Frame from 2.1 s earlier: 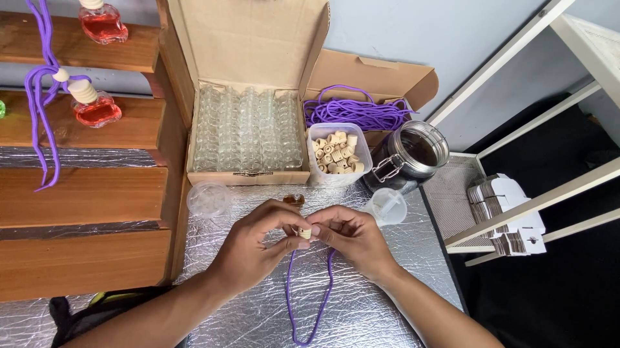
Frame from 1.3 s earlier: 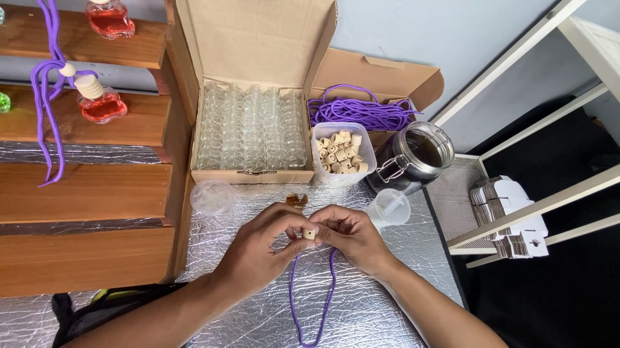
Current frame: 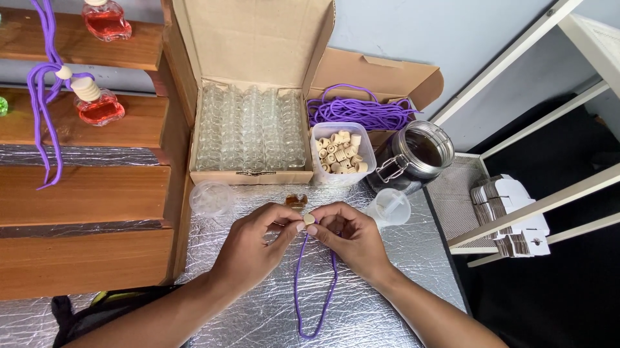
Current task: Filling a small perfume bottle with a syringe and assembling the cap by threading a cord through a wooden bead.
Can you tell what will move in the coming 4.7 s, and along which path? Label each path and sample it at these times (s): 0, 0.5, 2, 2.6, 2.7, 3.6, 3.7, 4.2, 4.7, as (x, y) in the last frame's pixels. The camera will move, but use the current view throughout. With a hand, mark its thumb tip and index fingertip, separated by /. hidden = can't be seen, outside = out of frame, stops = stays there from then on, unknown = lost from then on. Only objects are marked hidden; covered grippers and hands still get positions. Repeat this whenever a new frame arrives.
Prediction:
ribbed wooden bottle cap: (309, 219) (309, 229) (317, 220) (323, 215) (325, 214) (332, 209) stops
purple cord: (308, 336) (309, 338) (319, 307) (321, 287) (321, 283) (325, 264) (325, 261) (329, 243) (319, 228)
left hand: (300, 230)/(301, 220) (303, 239)/(302, 230) (302, 236)/(308, 221) (302, 244)/(313, 217) (300, 247)/(315, 215) (302, 265)/(321, 206) (300, 267)/(322, 206) (303, 283)/(323, 205) (297, 297)/(324, 207)
right hand: (311, 233)/(309, 216) (307, 242)/(306, 222) (318, 231)/(317, 212) (323, 226)/(323, 207) (324, 225)/(325, 204) (327, 221)/(331, 200) stops

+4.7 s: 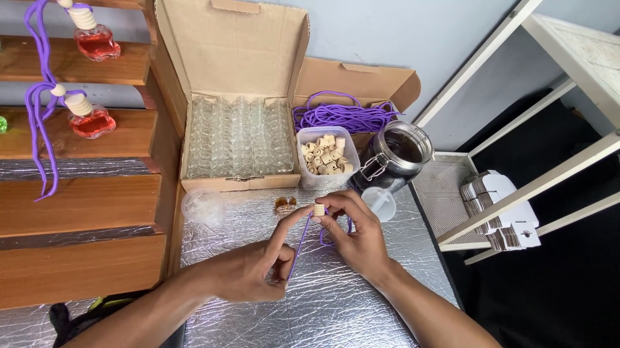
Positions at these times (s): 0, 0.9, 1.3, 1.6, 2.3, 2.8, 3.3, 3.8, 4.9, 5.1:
ribbed wooden bottle cap: (319, 210) (297, 242) (311, 216) (312, 212) (306, 214) (298, 219) (298, 217) stops
purple cord: (306, 227) (298, 257) (306, 232) (308, 232) (303, 244) (300, 242) (300, 239) (303, 238) stops
left hand: (287, 295)/(310, 207) (294, 252)/(295, 216) (302, 260)/(313, 264) (308, 307)/(316, 308) (279, 235)/(274, 269) (283, 229)/(290, 218) (283, 231)/(292, 216) (283, 237)/(294, 216) (288, 249)/(299, 210) (285, 254)/(299, 211)
right hand: (317, 220)/(317, 201) (299, 253)/(290, 237) (318, 221)/(313, 207) (318, 216)/(317, 206) (311, 219)/(308, 209) (300, 223)/(297, 208) (300, 221)/(297, 208) stops

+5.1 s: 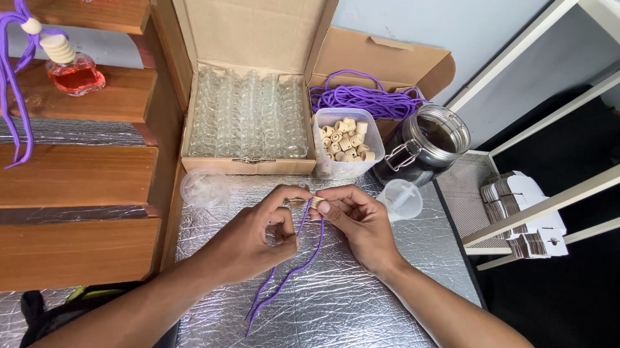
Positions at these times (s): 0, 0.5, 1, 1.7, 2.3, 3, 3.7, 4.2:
ribbed wooden bottle cap: (317, 202) (308, 216) (312, 223) (287, 184) (305, 214) (317, 218) (322, 212) (324, 211)
purple cord: (322, 230) (322, 248) (327, 245) (294, 217) (319, 245) (328, 249) stops
left hand: (297, 248)/(314, 200) (305, 228)/(308, 211) (310, 226)/(312, 217) (282, 185)/(284, 179) (304, 214)/(306, 209) (304, 219)/(307, 210) (304, 226)/(314, 208) (303, 228)/(314, 205)
right hand: (321, 211)/(318, 195) (311, 225)/(316, 213) (324, 219)/(296, 243) (289, 294)/(275, 320) (309, 233)/(317, 192) (317, 224)/(314, 205) (322, 217)/(319, 200) (324, 217)/(320, 198)

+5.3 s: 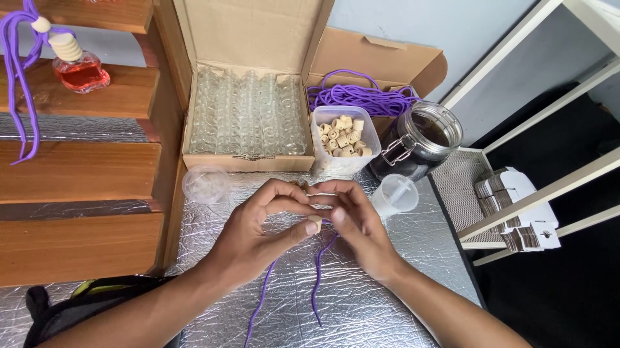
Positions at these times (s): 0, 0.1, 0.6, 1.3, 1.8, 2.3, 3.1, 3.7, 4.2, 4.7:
ribbed wooden bottle cap: (316, 223) (320, 227) (317, 225) (295, 191) (299, 196) (298, 198) (314, 219) (316, 209) stops
purple cord: (333, 236) (339, 232) (327, 242) (302, 217) (304, 222) (304, 222) (327, 226) (323, 236) stops
left hand: (317, 232)/(307, 205) (320, 234)/(316, 209) (318, 229)/(312, 204) (293, 194)/(297, 182) (298, 197)/(300, 192) (298, 198)/(301, 192) (313, 221)/(304, 207) (303, 215)/(309, 204) (301, 218)/(307, 208) (299, 220)/(307, 209)
right hand: (337, 212)/(320, 188) (344, 198)/(303, 196) (325, 215)/(300, 246) (296, 277)/(289, 299) (292, 298)/(287, 319) (292, 291)/(279, 319) (310, 227)/(308, 207) (317, 215)/(314, 199) stops

